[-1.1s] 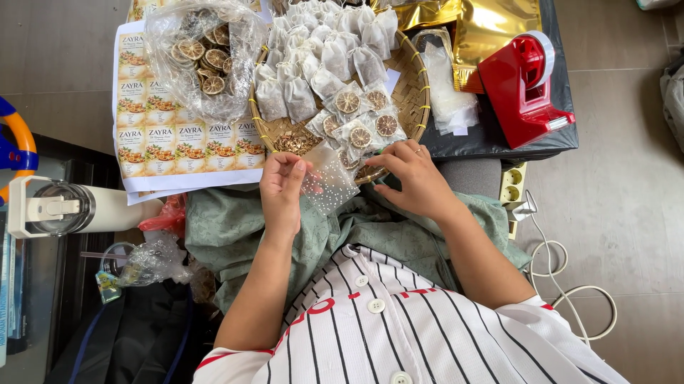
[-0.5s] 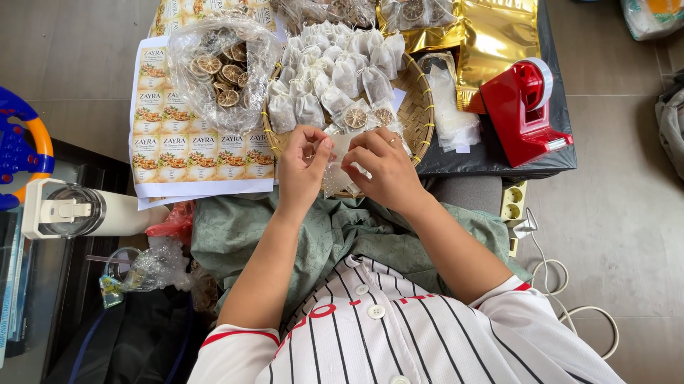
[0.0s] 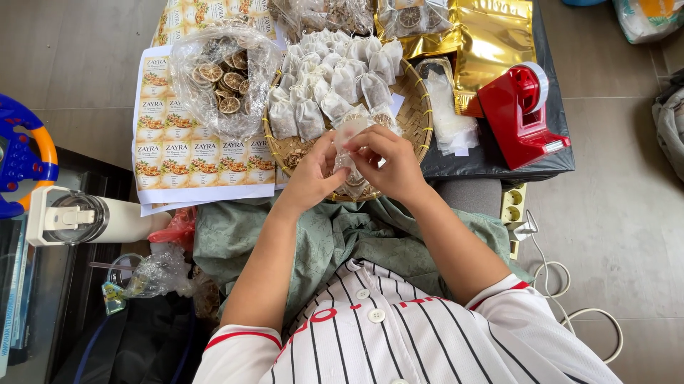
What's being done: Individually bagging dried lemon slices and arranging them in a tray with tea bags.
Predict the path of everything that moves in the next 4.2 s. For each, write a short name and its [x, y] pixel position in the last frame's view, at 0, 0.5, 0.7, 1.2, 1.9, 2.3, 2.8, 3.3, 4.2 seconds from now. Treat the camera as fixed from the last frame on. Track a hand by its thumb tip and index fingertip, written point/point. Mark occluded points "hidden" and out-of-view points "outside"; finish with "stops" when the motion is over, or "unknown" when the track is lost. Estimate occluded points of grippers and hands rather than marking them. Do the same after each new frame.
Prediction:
small clear dotted plastic bag: [349, 147] [346, 149] [347, 149] [341, 152] [338, 148] [338, 144] [324, 134] [320, 132] [332, 136]
white tea bag: [376, 92] [376, 92] [376, 92] [376, 92] [376, 92] [376, 92] [376, 92] [372, 86] [367, 112]
left hand: [352, 171]/[350, 130] [337, 164]/[349, 130] [342, 169]/[347, 126] [356, 171]/[346, 125] [353, 163]/[342, 127] [349, 156]/[339, 125] [334, 142]/[318, 117] [332, 141]/[312, 118] [341, 150]/[322, 117]
right hand: [353, 154]/[348, 150] [352, 159]/[348, 154] [350, 161]/[341, 154] [356, 161]/[346, 159] [364, 154]/[348, 153] [364, 152]/[353, 154] [385, 123]/[373, 119] [376, 96]/[381, 79] [368, 124]/[389, 108]

